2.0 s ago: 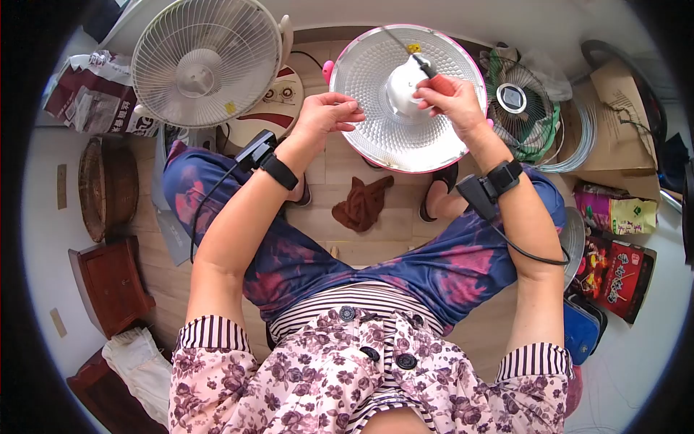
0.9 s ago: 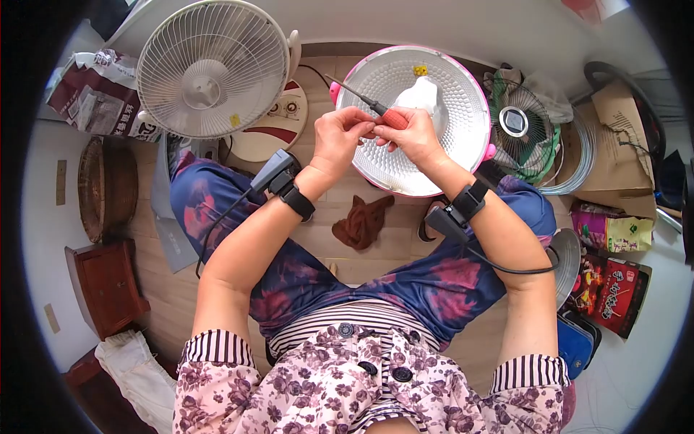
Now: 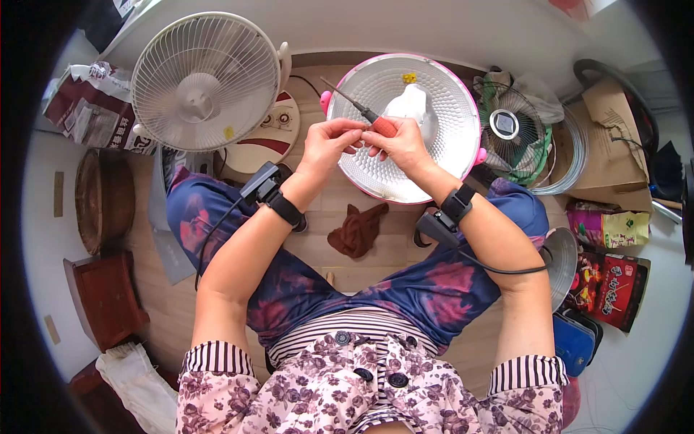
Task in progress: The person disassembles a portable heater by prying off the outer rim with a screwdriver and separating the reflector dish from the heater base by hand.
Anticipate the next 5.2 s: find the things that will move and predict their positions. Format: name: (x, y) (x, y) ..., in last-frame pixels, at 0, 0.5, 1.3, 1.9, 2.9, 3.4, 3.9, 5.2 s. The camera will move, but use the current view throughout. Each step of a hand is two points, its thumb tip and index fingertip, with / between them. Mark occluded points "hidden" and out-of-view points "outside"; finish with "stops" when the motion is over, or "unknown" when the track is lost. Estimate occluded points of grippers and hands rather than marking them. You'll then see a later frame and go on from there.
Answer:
red-handled screwdriver: (370, 115) (372, 115) (364, 123) (415, 89) (494, 74) (511, 68) (481, 69) (388, 75)
left hand: (360, 132)/(365, 127) (363, 134)/(368, 129) (357, 137)/(359, 136) (347, 124)/(351, 118) (336, 76)/(337, 77) (346, 61)/(346, 62) (345, 67)/(344, 67) (355, 72)/(352, 71)
right hand: (363, 134)/(367, 135) (364, 135)/(369, 137) (362, 147)/(364, 144) (408, 102)/(403, 99) (500, 84)/(500, 78) (519, 78)/(519, 72) (490, 71)/(484, 74) (390, 77)/(395, 74)

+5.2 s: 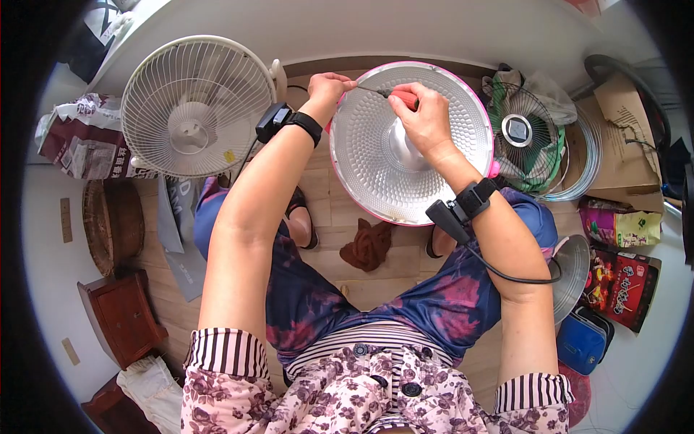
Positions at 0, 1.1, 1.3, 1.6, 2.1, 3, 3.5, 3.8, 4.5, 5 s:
red-handled screwdriver: (389, 94) (385, 94) (385, 94) (385, 93) (385, 94) (388, 95) (379, 91) (377, 90) stops

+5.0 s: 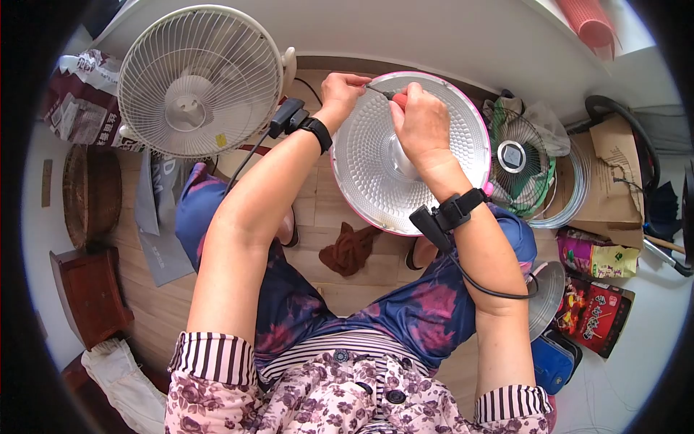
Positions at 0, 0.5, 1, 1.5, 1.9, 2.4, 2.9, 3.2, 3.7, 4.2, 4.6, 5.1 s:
red-handled screwdriver: (391, 95) (388, 96) (383, 94) (384, 92) (383, 88) (384, 92) (386, 93) (381, 95) (384, 95) (387, 97) (390, 95) (437, 101)
right hand: (394, 104)/(407, 98) (389, 105)/(402, 100) (385, 101)/(399, 93) (384, 97)/(399, 95) (394, 109)/(399, 89) (383, 98)/(398, 86) (389, 93)/(408, 93) (385, 99)/(394, 87) (392, 101)/(400, 93) (395, 104)/(404, 95) (397, 106)/(405, 101) (449, 87)/(456, 86)

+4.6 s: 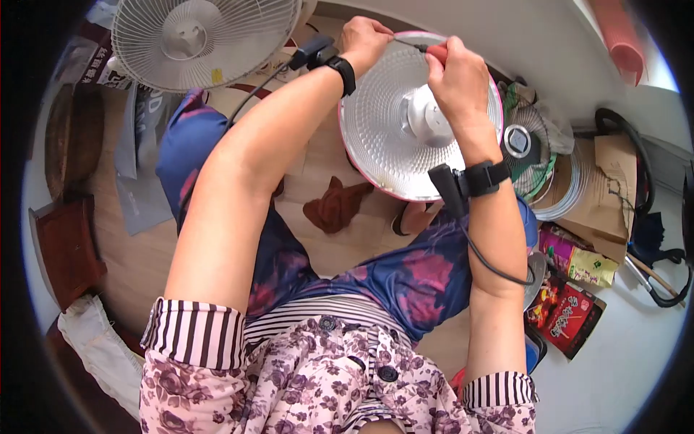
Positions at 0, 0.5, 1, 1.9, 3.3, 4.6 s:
red-handled screwdriver: (424, 48) (472, 66) (513, 88) (536, 78) (432, 58) (410, 57)
right hand: (430, 60)/(439, 57) (490, 55)/(496, 57) (517, 88)/(520, 90) (538, 84)/(540, 87) (435, 67)/(441, 63) (412, 74)/(417, 64)

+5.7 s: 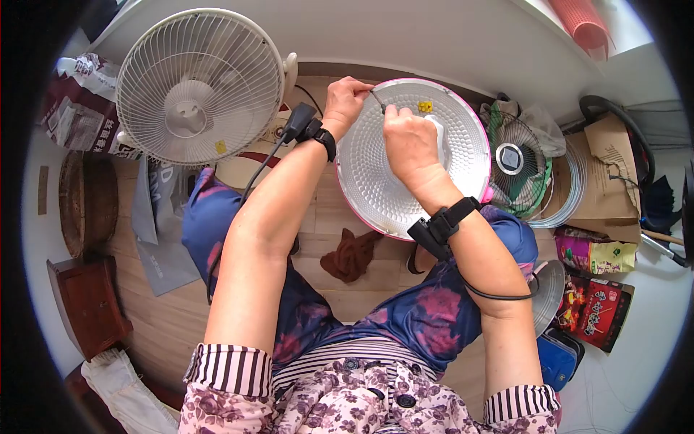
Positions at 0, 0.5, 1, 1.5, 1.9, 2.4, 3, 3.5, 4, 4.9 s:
red-handled screwdriver: (384, 107) (387, 100) (391, 92) (382, 88) (388, 88) (386, 91) (386, 99) stops
right hand: (396, 125)/(396, 119) (394, 107)/(404, 110) (402, 95)/(406, 84) (389, 89)/(404, 83) (407, 90)/(401, 73) (392, 95)/(404, 88) (400, 105)/(400, 93) (382, 107)/(401, 104) (383, 108)/(398, 100) (385, 107)/(400, 98)

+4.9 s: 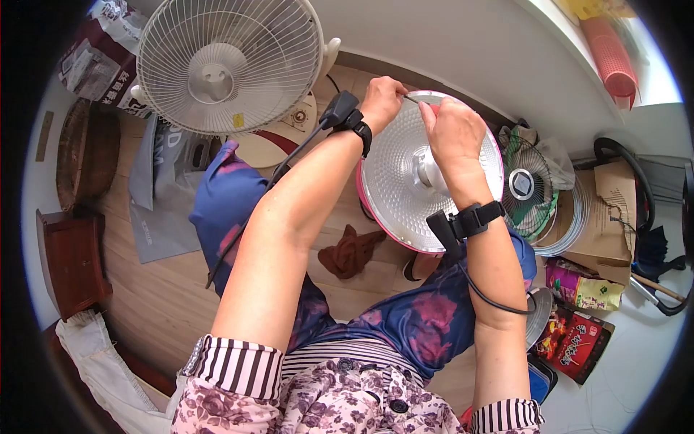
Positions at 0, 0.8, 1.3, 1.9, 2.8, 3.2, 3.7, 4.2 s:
red-handled screwdriver: (423, 105) (421, 106) (425, 106) (422, 107) (452, 121) (448, 119) (448, 118) (459, 101)
right hand: (425, 113)/(441, 108) (423, 113)/(441, 112) (429, 114)/(439, 112) (426, 109)/(444, 121) (459, 124)/(474, 139) (455, 122)/(468, 136) (453, 121)/(465, 135) (459, 111)/(450, 124)

